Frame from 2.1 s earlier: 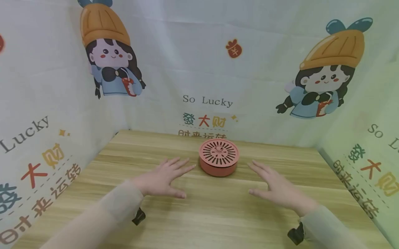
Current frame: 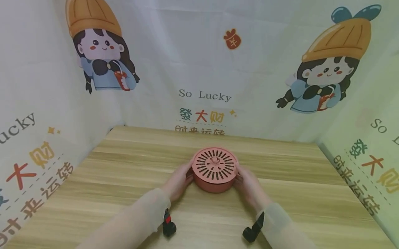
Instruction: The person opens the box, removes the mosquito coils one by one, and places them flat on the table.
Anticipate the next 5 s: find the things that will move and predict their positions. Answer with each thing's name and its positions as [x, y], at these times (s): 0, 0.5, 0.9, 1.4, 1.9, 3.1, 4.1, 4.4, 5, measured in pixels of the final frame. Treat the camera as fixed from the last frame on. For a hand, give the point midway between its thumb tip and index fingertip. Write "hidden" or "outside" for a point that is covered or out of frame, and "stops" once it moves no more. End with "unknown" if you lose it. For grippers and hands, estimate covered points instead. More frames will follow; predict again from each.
pink round box base: [214, 179] [213, 192] [212, 196] [212, 196] [213, 196] [212, 197] [211, 191] stops
pink slotted lid: [215, 165] [213, 177] [212, 181] [213, 181] [213, 181] [213, 178] [168, 164] [162, 165] [153, 172]
left hand: [193, 156] [189, 169] [187, 173] [185, 174] [197, 164] [205, 168] [164, 155] [158, 157] [150, 162]
right hand: [226, 161] [225, 172] [226, 176] [227, 178] [225, 179] stops

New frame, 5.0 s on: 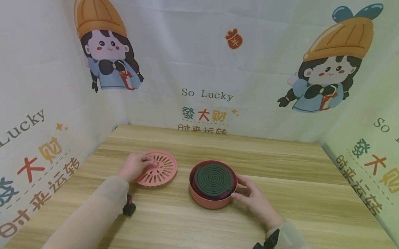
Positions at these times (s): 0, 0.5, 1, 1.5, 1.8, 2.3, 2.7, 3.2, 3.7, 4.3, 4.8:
left hand: [153, 159] [152, 163] [153, 159] [172, 157] [185, 164] [192, 170] [193, 175] [192, 173] stops
right hand: [225, 180] [225, 179] [226, 179] [226, 180] [226, 179] [227, 180] [226, 180] [226, 177] [225, 173] [227, 169] [220, 157]

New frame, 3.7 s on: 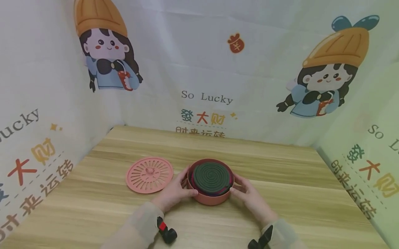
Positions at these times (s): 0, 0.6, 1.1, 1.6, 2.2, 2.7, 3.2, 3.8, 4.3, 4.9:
right hand: [224, 176] [226, 172] [219, 160] [210, 161] [212, 161] [211, 162] [211, 163] [211, 160] [213, 159] [214, 162]

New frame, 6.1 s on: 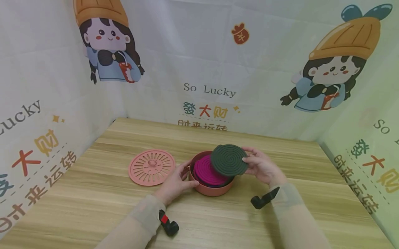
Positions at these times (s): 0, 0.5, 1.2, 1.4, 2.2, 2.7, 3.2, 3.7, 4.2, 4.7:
dark green mosquito coil: [229, 160] [241, 149] [243, 147] [243, 149] [243, 157] [242, 157] [243, 158] stops
right hand: [233, 152] [245, 146] [246, 148] [247, 150] [246, 156] [243, 155] [247, 157] [249, 158] [251, 161] [246, 158]

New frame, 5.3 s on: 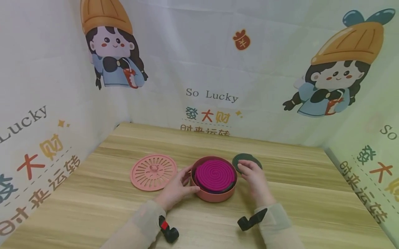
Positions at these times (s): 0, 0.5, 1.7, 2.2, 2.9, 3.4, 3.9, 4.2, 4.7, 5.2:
right hand: [231, 160] [223, 163] [220, 163] stops

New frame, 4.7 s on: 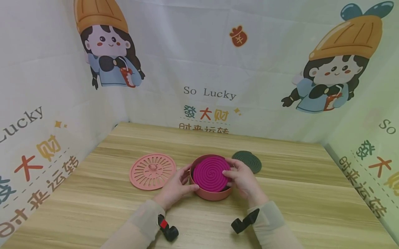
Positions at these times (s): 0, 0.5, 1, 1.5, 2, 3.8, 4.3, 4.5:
magenta mosquito coil: [211, 174] [212, 172] [213, 170] [214, 166] [242, 155] [280, 168] stops
right hand: [217, 162] [218, 161] [220, 159] [222, 157] [245, 152] [279, 166] [273, 171] [273, 171]

